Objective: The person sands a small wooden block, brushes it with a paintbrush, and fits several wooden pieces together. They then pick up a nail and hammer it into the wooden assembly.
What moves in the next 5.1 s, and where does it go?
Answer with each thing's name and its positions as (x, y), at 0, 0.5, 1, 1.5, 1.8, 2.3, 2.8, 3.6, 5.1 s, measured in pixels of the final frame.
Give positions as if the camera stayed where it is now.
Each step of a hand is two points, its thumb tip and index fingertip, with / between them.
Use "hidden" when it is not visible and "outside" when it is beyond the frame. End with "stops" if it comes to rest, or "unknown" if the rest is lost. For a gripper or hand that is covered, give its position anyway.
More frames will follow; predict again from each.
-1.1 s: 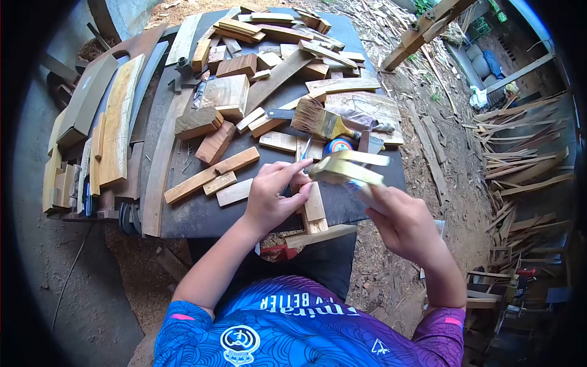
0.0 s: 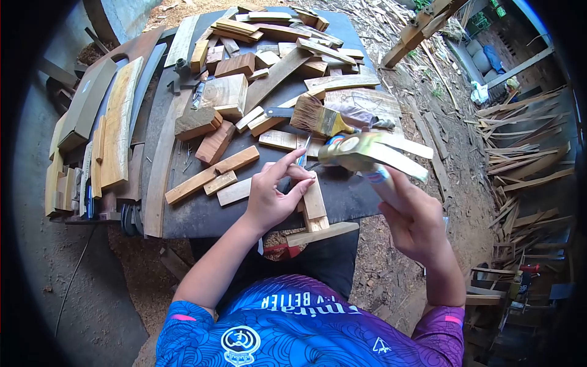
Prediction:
claw hammer: (376, 169) (348, 186) (353, 182) (361, 183) (353, 183) (345, 179) (344, 180) (346, 183) (348, 177)
left hand: (307, 184)/(303, 149) (307, 186)/(306, 153) (314, 200)/(301, 151) (312, 232)/(300, 155) (310, 225)/(299, 157) (309, 223)/(299, 159) (314, 226)/(309, 164) stops
right hand: (382, 205)/(388, 160) (366, 218)/(358, 178) (371, 218)/(367, 175) (374, 221)/(375, 176) (368, 220)/(367, 177) (365, 214)/(359, 173) (365, 214)/(357, 174) (365, 216)/(359, 176) (373, 216)/(361, 180)

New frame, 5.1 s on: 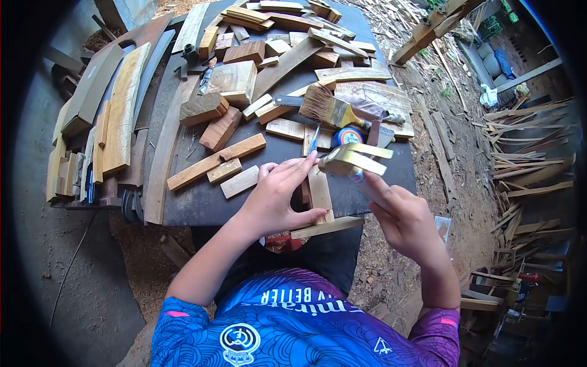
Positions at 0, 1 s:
left hand: (322, 217)/(316, 152) (320, 215)/(306, 141)

